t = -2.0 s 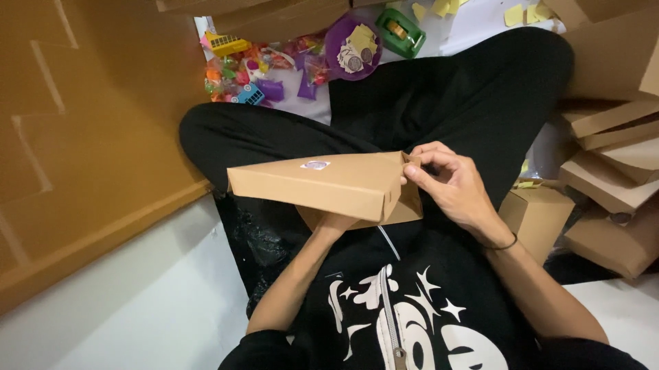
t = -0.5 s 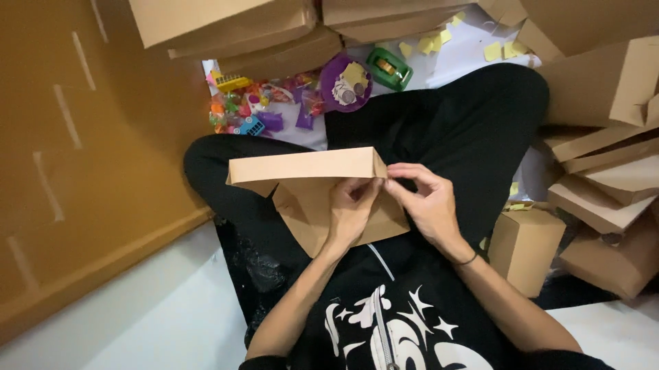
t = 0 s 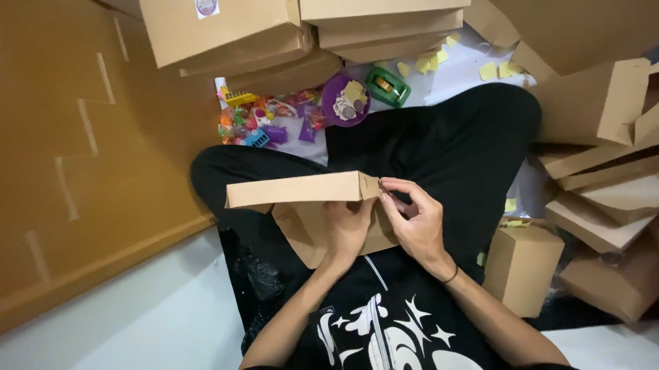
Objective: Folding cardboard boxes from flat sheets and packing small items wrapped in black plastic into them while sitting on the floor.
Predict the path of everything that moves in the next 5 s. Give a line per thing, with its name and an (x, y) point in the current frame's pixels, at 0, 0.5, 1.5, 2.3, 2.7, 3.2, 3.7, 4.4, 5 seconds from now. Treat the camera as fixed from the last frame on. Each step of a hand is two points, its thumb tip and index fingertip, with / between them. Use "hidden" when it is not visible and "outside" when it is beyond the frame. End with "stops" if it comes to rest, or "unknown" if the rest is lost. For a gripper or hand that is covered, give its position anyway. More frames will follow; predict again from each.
brown cardboard box with hinged lid and sticker: (307, 211) (340, 202) (362, 192) (367, 166) (373, 170) (382, 186) (392, 183) (379, 168) (384, 173)
left hand: (380, 197)/(364, 190) (368, 227)/(361, 220) (296, 210)/(313, 169) (315, 208)/(300, 193) (302, 205)/(308, 201) (317, 199)/(315, 197) (312, 189)/(312, 192) (308, 188)/(308, 194) (316, 189)/(314, 195)
right hand: (380, 196)/(380, 184) (402, 181)/(404, 177) (336, 226)/(339, 218) (323, 187)/(325, 190) (349, 179)/(348, 173) (336, 200)/(347, 177) (358, 198)/(367, 178) (321, 194)/(320, 191) (353, 200)/(353, 186)

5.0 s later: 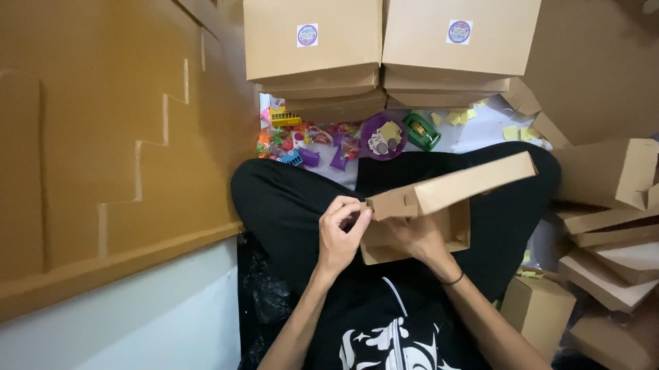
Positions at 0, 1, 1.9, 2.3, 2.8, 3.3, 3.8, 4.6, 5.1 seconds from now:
brown cardboard box with hinged lid and sticker: (435, 206) (439, 229) (438, 224) (434, 224) (434, 234) (438, 222) (438, 231) (433, 241) (410, 182)
left hand: (371, 213)/(367, 218) (369, 211)/(367, 228) (371, 220)/(365, 226) (369, 220)/(359, 191) (367, 228)/(358, 191) (374, 221)/(361, 189) (370, 225)/(355, 187) (367, 220)/(377, 199) (341, 191)/(351, 176)
right hand: (396, 228)/(397, 214) (411, 232)/(419, 214) (392, 229)/(396, 216) (381, 240)/(393, 215) (383, 240)/(392, 216) (382, 223)/(377, 221) (383, 230)/(384, 221) (377, 241)/(371, 230) (495, 207)/(533, 165)

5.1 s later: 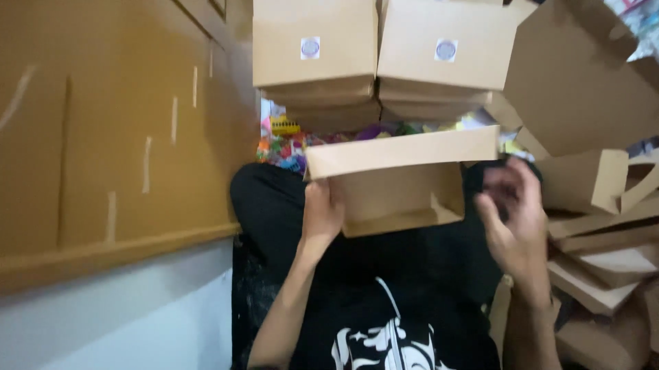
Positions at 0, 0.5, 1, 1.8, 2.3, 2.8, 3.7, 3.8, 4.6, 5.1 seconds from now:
brown cardboard box with hinged lid and sticker: (399, 180) (399, 169) (406, 192) (414, 206) (410, 220) (411, 233) (401, 243) (401, 243) (394, 160) (385, 138)
black plastic bag: (255, 290) (255, 290) (255, 290) (255, 290) (255, 290) (255, 290) (255, 290) (255, 290) (255, 290) (260, 307)
left hand: (334, 189)/(343, 176) (339, 164)/(335, 157) (366, 211)/(348, 181) (345, 185)/(356, 163) (371, 204)/(344, 153) (343, 150)/(375, 174) (343, 171)/(374, 181) (344, 171)/(372, 180) (248, 253)/(250, 273) (285, 313)/(268, 289)
right hand: (478, 199)/(511, 159) (460, 162)/(447, 174) (454, 194)/(445, 178) (469, 200)/(467, 200) (482, 167)/(459, 136) (455, 177)/(444, 164) (457, 199)/(441, 179) (453, 202)/(444, 176) (434, 157)/(435, 135) (434, 161)/(434, 158)

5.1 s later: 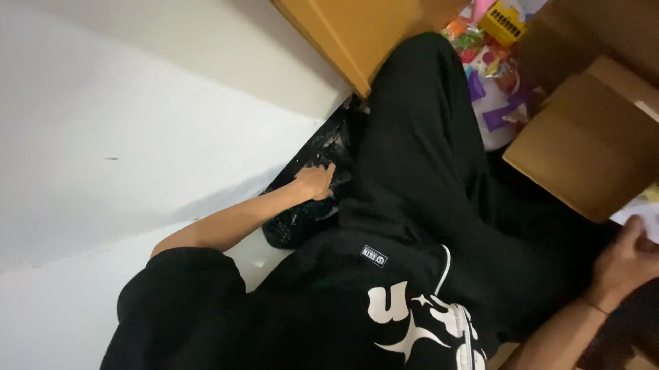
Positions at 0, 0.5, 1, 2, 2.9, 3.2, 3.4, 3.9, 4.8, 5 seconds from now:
black plastic bag: (327, 175) (390, 161) (582, 201) (612, 210) (615, 196) (579, 231) (583, 206) (481, 206) (473, 179) (484, 182)
yellow toy bus: (504, 22) (504, 22) (504, 22) (504, 22) (504, 22) (504, 22) (504, 22) (504, 22) outside (516, 12)
left hand: (329, 194)/(330, 163) (385, 173)/(392, 160) (548, 198)/(590, 197) (601, 162)/(639, 166) (579, 182)/(560, 187) (635, 211)/(590, 221) (548, 187)/(573, 166) (458, 173)/(498, 155) (462, 141)/(476, 143) (477, 142)/(490, 144)
right hand: (638, 219)/(640, 215) outside (593, 233)/(611, 220) (574, 278)/(585, 283) (640, 252)/(654, 220) (588, 225)/(610, 206) (637, 239)/(652, 206) (551, 120)/(545, 98) outside (537, 5)/outside

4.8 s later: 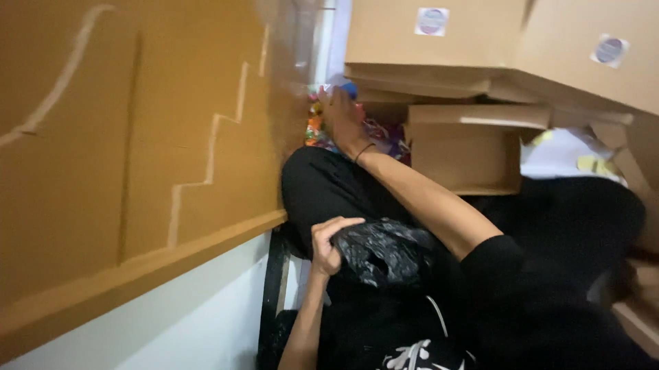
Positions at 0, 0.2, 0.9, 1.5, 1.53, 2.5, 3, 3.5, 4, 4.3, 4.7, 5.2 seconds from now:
black plastic bag: (383, 254) (392, 252) (521, 202) (547, 239) (548, 239) (531, 221) (503, 255) (467, 218) (521, 246) (522, 233) (508, 206) (465, 177)
yellow toy bus: (318, 108) (334, 119) (537, 250) outside outside hidden hidden hidden hidden hidden hidden hidden
left hand: (350, 239)/(366, 225) (359, 233)/(374, 221) (510, 193)/(496, 186) (512, 212)/(517, 201) (514, 215)/(521, 204) (489, 239)/(506, 230) (462, 233)/(508, 219) (492, 225)/(467, 208) (499, 262)/(513, 254) (528, 272)/(508, 213) (485, 203)/(480, 183) (452, 178)/(418, 168)
right hand: (321, 102)/(324, 91) (336, 117)/(341, 91) (549, 259)/(533, 208) outside outside (522, 218)/(515, 212) (568, 276)/(546, 267) (545, 274)/(585, 223) (533, 221)/(525, 203) (542, 212)/(539, 198) (500, 216)/(525, 186) (481, 198)/(494, 168)

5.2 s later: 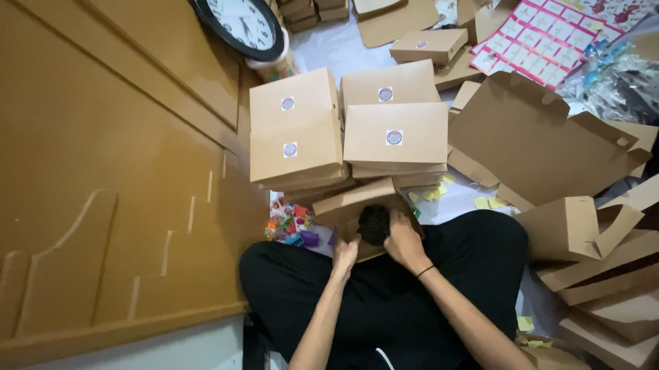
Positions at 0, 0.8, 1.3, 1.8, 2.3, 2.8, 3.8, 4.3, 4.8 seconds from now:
brown cardboard box with hinged lid and sticker: (362, 214) (367, 251) (293, 236) (272, 252) (283, 250) (260, 266) (235, 269) (253, 282) (258, 302)
black plastic bag: (374, 224) (384, 257) (356, 243) (347, 245) (325, 249) (333, 248) hidden hidden hidden
left hand: (362, 227)/(342, 228) (331, 273)/(330, 240) (307, 278)/(335, 235) (292, 256)/(320, 219) (307, 266)/(330, 240) (285, 266)/(326, 226) (330, 275)/(353, 248) (363, 312)/(388, 281) (352, 323)/(331, 256)
right hand: (390, 237)/(391, 211) (405, 240)/(414, 213) (396, 229)/(394, 222) (387, 310)/(392, 285) (335, 304)/(317, 264) (389, 262)/(389, 219) (364, 320)/(344, 257) (375, 338)/(352, 277) (372, 331)/(383, 271)

